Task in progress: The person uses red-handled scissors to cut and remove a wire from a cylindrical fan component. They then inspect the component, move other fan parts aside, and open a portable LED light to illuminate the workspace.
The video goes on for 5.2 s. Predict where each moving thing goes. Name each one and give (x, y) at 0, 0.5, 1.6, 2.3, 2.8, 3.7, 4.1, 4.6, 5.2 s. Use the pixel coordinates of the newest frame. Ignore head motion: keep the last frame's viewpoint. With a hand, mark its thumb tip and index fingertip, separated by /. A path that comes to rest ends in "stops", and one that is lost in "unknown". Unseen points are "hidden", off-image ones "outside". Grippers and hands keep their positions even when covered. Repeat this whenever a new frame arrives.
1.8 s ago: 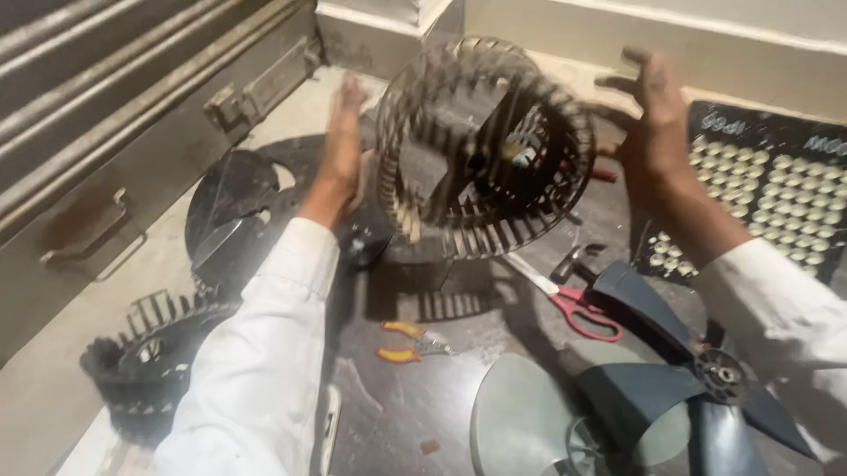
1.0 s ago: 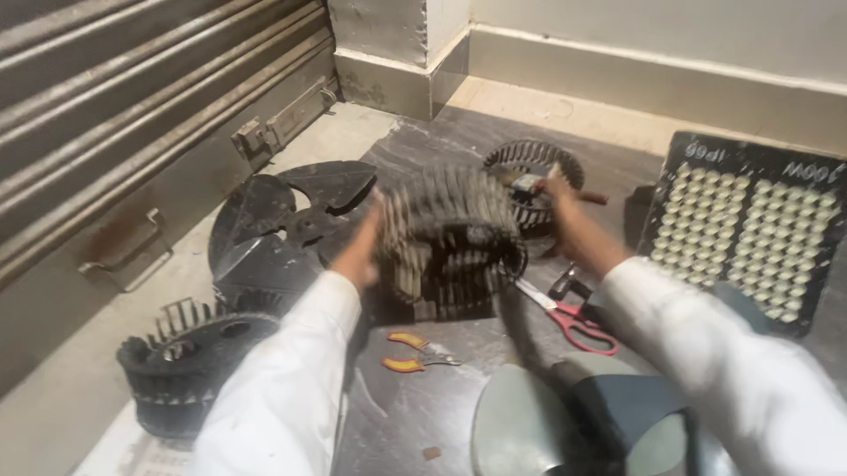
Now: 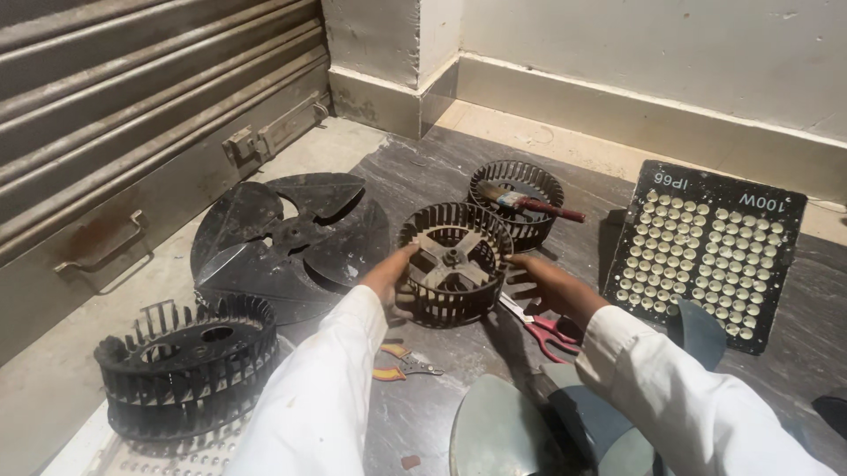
blower wheel with metal cross hub: (454, 263) (450, 263) (455, 284) (469, 274) (468, 277) (458, 260) (493, 255) (475, 255) (467, 225)
left hand: (418, 243)/(416, 264) (420, 270)/(406, 263) (413, 287)/(380, 263) (396, 253)/(389, 260) (404, 242)/(404, 254) (376, 176)/(366, 201) (389, 194)/(377, 218) (427, 242)/(417, 256) (383, 150)/(366, 178)
right hand: (511, 252)/(502, 267) (489, 258)/(498, 263) (502, 283)/(503, 301) (532, 316)/(530, 279) (529, 253)/(504, 271) (579, 183)/(578, 198) (573, 200)/(554, 215) (527, 238)/(521, 251) (577, 181)/(568, 207)

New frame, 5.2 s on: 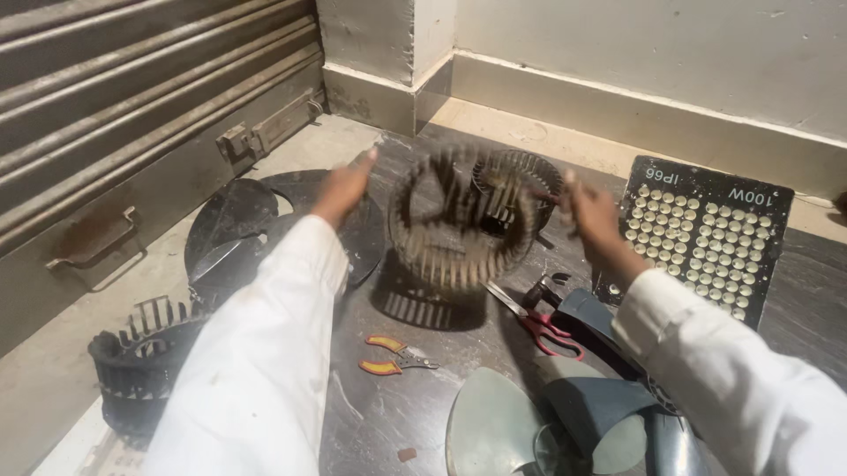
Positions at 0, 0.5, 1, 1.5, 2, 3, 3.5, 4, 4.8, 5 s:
blower wheel with metal cross hub: (462, 221) (463, 261) (460, 262) (457, 255) (446, 265) (336, 216) (393, 211) (425, 204) stops
pale green three-blade fan: (556, 447) (556, 447) (556, 447) (556, 447) (556, 447) (556, 447) (556, 447) (556, 447) (556, 447) outside
blue five-blade fan: (671, 394) (671, 394) (671, 394) (671, 394) (671, 394) (686, 408) (718, 394) (728, 374) (698, 370) (698, 370)
left hand: (377, 147)/(361, 175) (430, 240)/(419, 240) (429, 279)/(422, 259) (405, 259)/(427, 211) (405, 280)/(390, 219) (323, 267)/(315, 265) (400, 251)/(405, 254) (509, 319)/(506, 322) (439, 386)/(415, 412) (469, 435)/(451, 449)
right hand: (571, 176)/(561, 203) (520, 245)/(519, 253) (492, 283)/(509, 268) (518, 250)/(522, 282) (512, 290)/(507, 257) (575, 336)/(585, 306) (689, 304)/(694, 289) (639, 354)/(647, 319) (550, 228)/(564, 218) (556, 216)/(566, 222)

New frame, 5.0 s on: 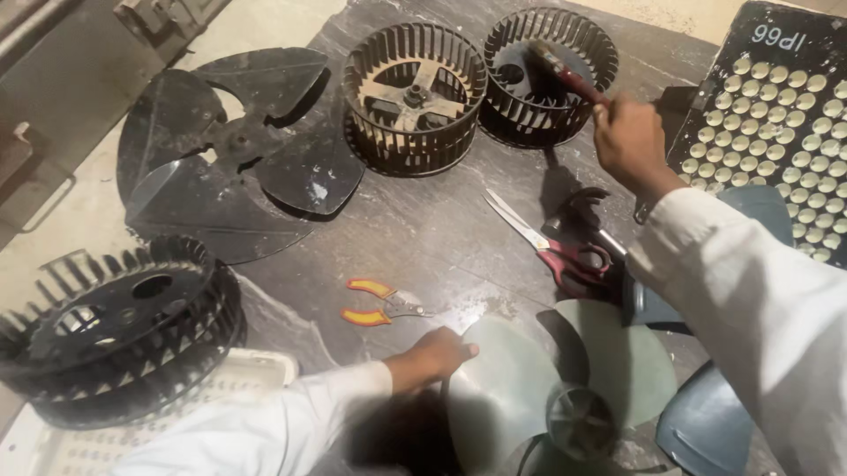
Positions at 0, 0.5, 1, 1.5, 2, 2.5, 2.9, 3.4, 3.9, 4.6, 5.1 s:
red-handled paintbrush: (572, 78) (659, 37) (488, 441) outside (514, 424) (534, 418) (538, 211) (567, 172) (578, 221) (489, 325) (479, 210)
pale green three-blade fan: (580, 420) (501, 109) (118, 176) stops
yellow-handled wire stripper: (385, 304) (385, 304) (385, 304) (385, 304) (382, 304) (189, 208) (111, 217) (124, 251) (117, 266) stops
left hand: (477, 350)/(459, 361) (283, 78)/(317, 90) outside (290, 251)/(304, 213) (380, 318)/(374, 277) (206, 239)/(154, 196) (158, 234)/(65, 218) (151, 242)/(70, 223) (315, 190)/(274, 171) (312, 202)/(278, 197) (356, 170)/(332, 170)
right hand: (597, 102)/(609, 110) (701, 40)/(660, 40) (556, 370)/(541, 367) (589, 462)/(556, 435) (546, 415)/(526, 419) (570, 374)/(560, 371) (600, 251)/(607, 240) (614, 212)/(628, 209) (643, 225)/(656, 246) (529, 286)/(527, 275) (512, 243)/(520, 234)

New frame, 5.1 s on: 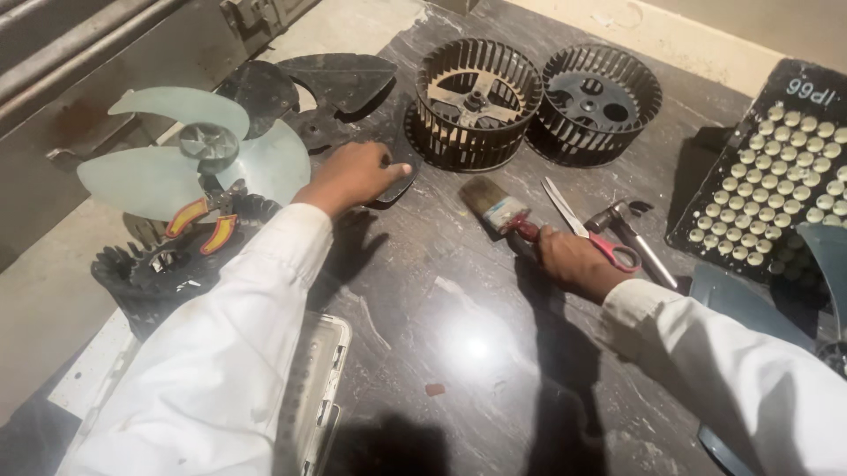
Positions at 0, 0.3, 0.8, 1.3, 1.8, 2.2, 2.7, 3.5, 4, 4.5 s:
black blower wheel with four-hole disc: (594, 103) (594, 103) (594, 103) (594, 103) (594, 103) (594, 103) (594, 103) (594, 103) (584, 122) (593, 150)
red-handled paintbrush: (513, 219) (492, 248) (469, 253) (480, 353) (527, 344) (521, 331) (510, 328) (548, 271) (542, 295) (566, 271)
left hand: (407, 168)/(383, 167) (423, 164)/(404, 156) (433, 166)/(421, 159) (422, 152)/(414, 156) (431, 149)/(418, 157) (465, 155)/(448, 156) (475, 192)/(456, 182) (567, 169)/(572, 150) (563, 170)/(566, 163) (578, 101)/(562, 110)
right hand: (538, 256)/(545, 249) (531, 265)/(532, 257) (504, 277)/(505, 269) (505, 304)/(491, 293) (568, 318)/(556, 305) (569, 322)/(575, 309) (554, 347)/(549, 341) (573, 301)/(585, 298) (554, 322)/(568, 322) (579, 314)/(589, 322)

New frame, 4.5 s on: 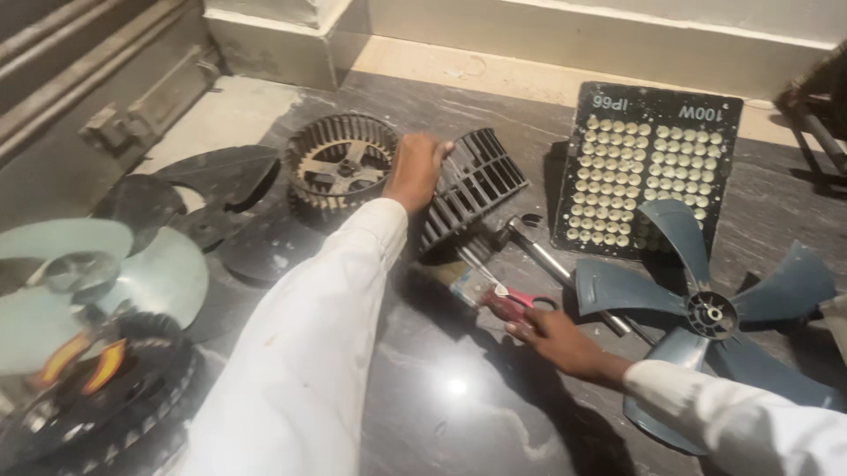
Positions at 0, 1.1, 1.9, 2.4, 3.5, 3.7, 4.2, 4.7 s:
black blower wheel with four-hole disc: (466, 185) (381, 199) (375, 280) (398, 241) (397, 464) (394, 409) (425, 226) (409, 235)
red-handled paintbrush: (484, 294) (534, 109) (553, 265) (551, 290) stops
left hand: (448, 145)/(439, 154) (336, 128)/(347, 162) (348, 195)/(339, 222) (314, 154)/(332, 180) (337, 375)/(360, 409) (327, 320)/(353, 335) (145, 89)/(165, 98) (389, 303)/(394, 307)
right hand: (509, 329)/(522, 333) (521, 180)/(522, 197) (563, 272)/(584, 247) (504, 193)/(482, 211) (482, 389)/(486, 438) (454, 332)/(450, 369) (579, 152)/(553, 160) (480, 287)/(481, 282)

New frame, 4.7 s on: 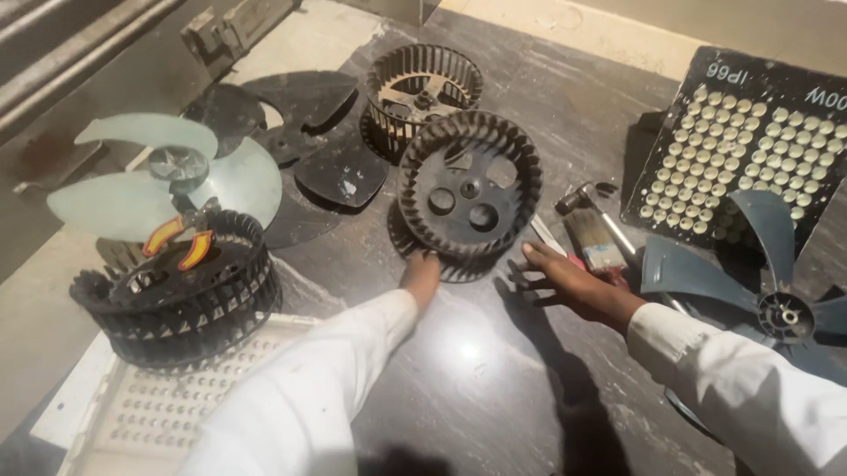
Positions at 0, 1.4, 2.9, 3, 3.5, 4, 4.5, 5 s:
black blower wheel with four-hole disc: (470, 188) (481, 235) (561, 212) (581, 218) (525, 274) (484, 213) (457, 237) (450, 242)
left hand: (435, 253)/(438, 258) (406, 192)/(429, 203) (302, 146)/(331, 167) (360, 169)/(370, 194) (432, 224)/(442, 249) (296, 91)/(298, 136) (337, 178)/(357, 194) (420, 228)/(388, 203)
right hand: (531, 251)/(530, 248) (558, 193)/(536, 216) (669, 179)/(633, 190) (663, 171)/(614, 183) (579, 198)/(550, 226) (686, 126)/(656, 179) (535, 210)/(514, 224) (518, 277)/(528, 264)

